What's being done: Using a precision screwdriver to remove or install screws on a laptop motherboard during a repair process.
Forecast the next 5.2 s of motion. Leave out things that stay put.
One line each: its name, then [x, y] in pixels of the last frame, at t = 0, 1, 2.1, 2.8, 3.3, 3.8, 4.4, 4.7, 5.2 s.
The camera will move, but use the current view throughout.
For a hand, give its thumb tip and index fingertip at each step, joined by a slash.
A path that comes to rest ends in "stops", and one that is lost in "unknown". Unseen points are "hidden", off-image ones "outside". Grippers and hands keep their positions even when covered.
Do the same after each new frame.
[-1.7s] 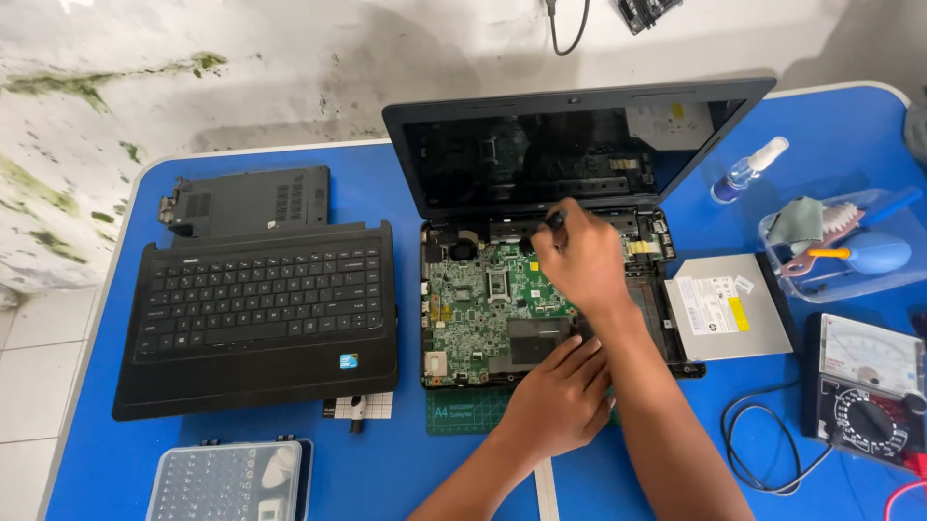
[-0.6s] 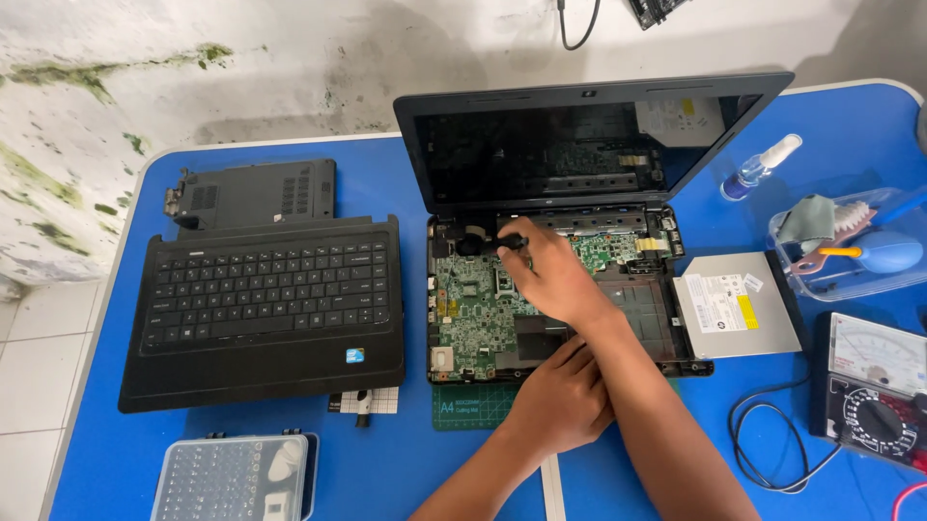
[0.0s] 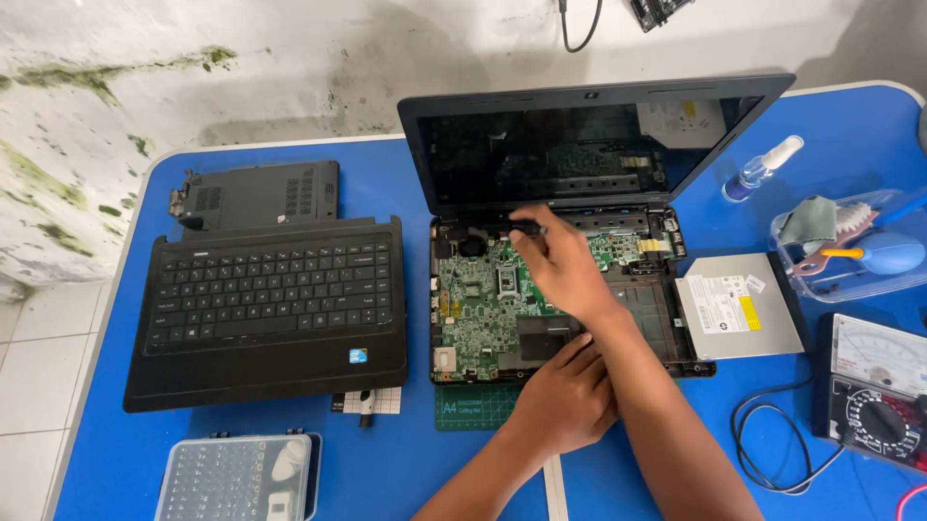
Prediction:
small black brush with red band: [519, 229] [550, 227] [521, 234] [539, 228] [551, 224] [553, 225] [519, 233] [584, 221] [567, 227]
right hand: [515, 239]/[508, 220] [538, 223]/[534, 212] [518, 248]/[509, 218] [530, 237]/[526, 215] [542, 225]/[546, 219] [538, 229]/[548, 220] [516, 246]/[512, 218] [579, 218]/[569, 217] [554, 228]/[549, 212]

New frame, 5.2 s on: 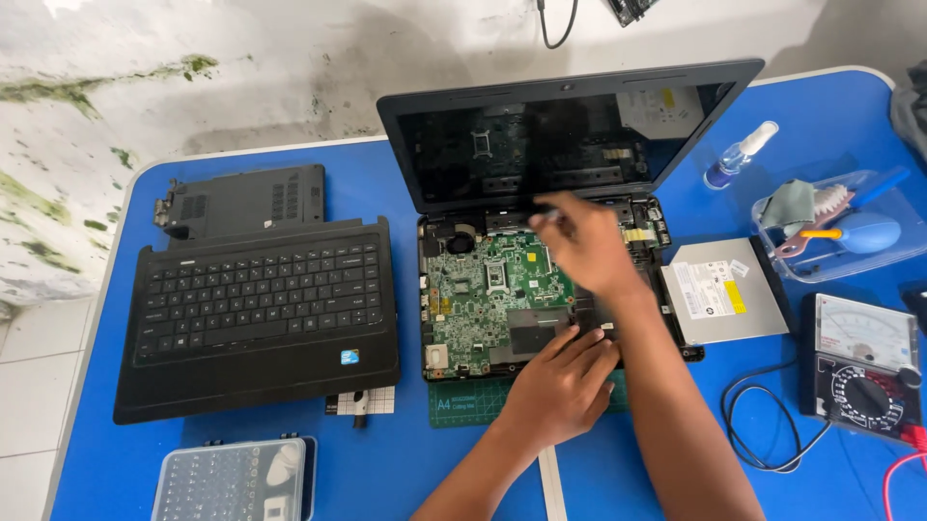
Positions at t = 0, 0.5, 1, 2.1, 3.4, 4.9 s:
small black brush with red band: [550, 219] [553, 213] [568, 212] [642, 199] [599, 213] [597, 220]
right hand: [537, 219]/[533, 205] [547, 218]/[539, 209] [566, 216]/[563, 218] [637, 204]/[648, 204] [595, 209]/[589, 219] [586, 219]/[585, 233]

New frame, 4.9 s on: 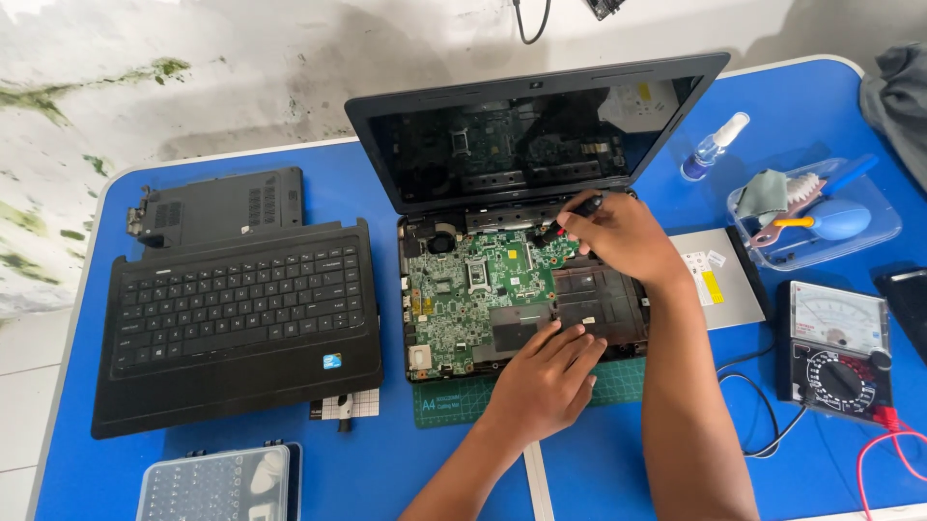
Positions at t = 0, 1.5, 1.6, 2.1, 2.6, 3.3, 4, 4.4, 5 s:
small black brush with red band: [574, 216] [637, 194] [635, 197] [617, 198] [593, 208] [641, 192] [660, 196] [657, 193] [640, 199]
right hand: [563, 215]/[562, 229] [626, 197]/[642, 221] [627, 198]/[644, 218] [603, 198]/[611, 214] [582, 202]/[616, 237] [624, 191]/[631, 203] [645, 193]/[668, 223] [641, 187]/[642, 193] [624, 198]/[625, 204]

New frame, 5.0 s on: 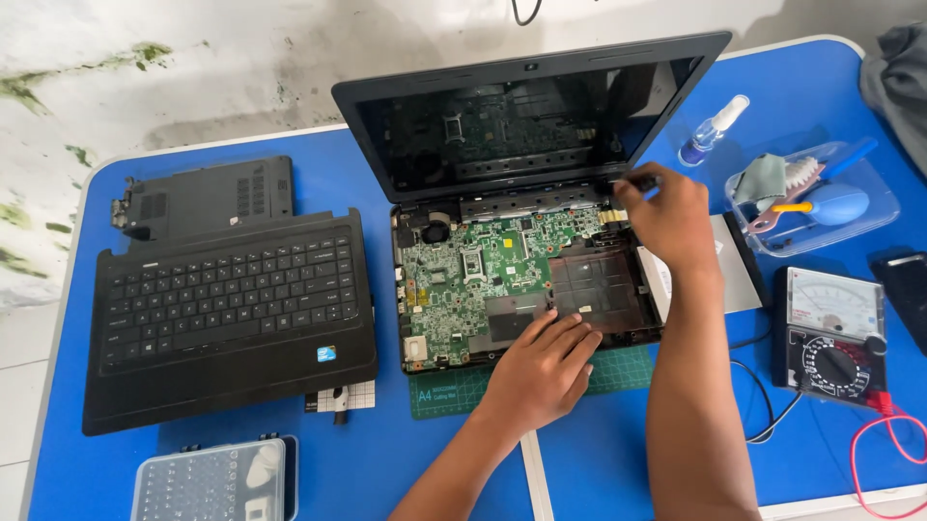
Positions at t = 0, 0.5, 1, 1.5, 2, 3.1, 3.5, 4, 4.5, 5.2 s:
small black brush with red band: [637, 185] [662, 185] [662, 184] [661, 181] [654, 189] [671, 187] [664, 195] [635, 197] [641, 186] [644, 188]
right hand: [621, 184]/[623, 190] [654, 187]/[656, 201] [642, 180]/[646, 177] [645, 179]/[649, 174] [634, 191]/[632, 189] [653, 181]/[656, 190] [656, 188]/[658, 209] [616, 194]/[626, 201] [627, 183]/[639, 198] [626, 182]/[641, 195]

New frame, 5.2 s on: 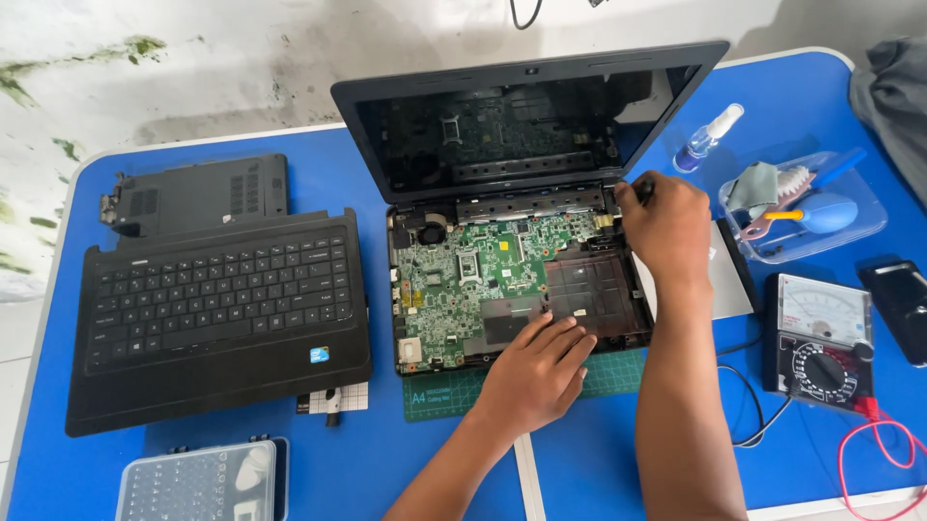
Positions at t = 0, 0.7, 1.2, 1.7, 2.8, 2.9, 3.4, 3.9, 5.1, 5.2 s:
small black brush with red band: [639, 192] [626, 206] [626, 201] [613, 202] [559, 233] [568, 221] [557, 254] [547, 250] [555, 215] [563, 210]
right hand: [622, 186]/[636, 199] [604, 196]/[610, 218] [609, 189]/[614, 209] [595, 189]/[604, 217] [538, 226]/[560, 260] [547, 212]/[555, 236] [533, 257]/[550, 279] [524, 249]/[541, 278] [540, 214]/[540, 219] [546, 208]/[549, 211]

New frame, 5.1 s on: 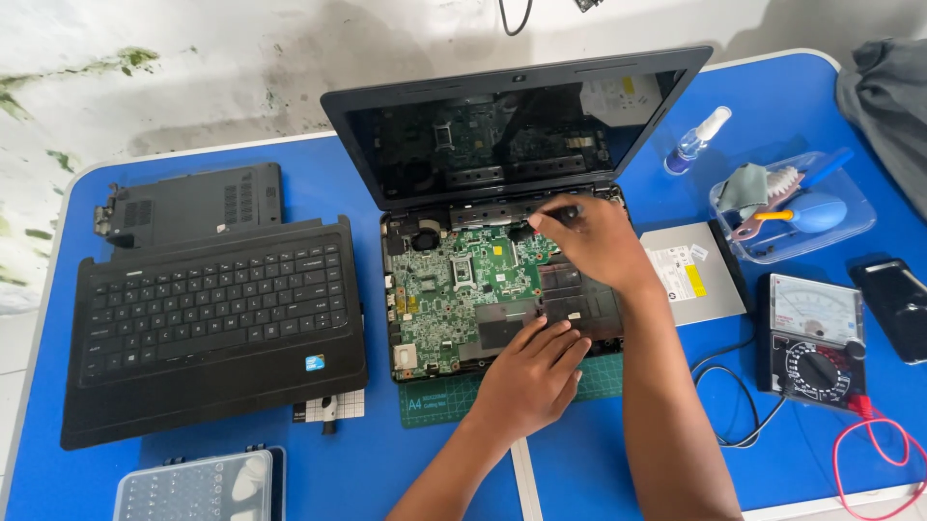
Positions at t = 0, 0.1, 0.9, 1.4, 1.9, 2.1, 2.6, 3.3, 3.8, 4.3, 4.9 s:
small black brush with red band: [547, 220] [556, 215] [576, 210] [605, 204] [596, 205] [585, 216] [623, 198] [612, 212] [587, 215] [567, 235] [547, 245]
right hand: [532, 219]/[533, 224] [538, 213]/[541, 216] [561, 203]/[564, 214] [589, 193]/[601, 207] [582, 193]/[588, 203] [572, 205]/[574, 217] [605, 190]/[611, 200] [600, 199]/[598, 217] [572, 204]/[574, 217] [550, 228]/[552, 243] [527, 243]/[531, 258]

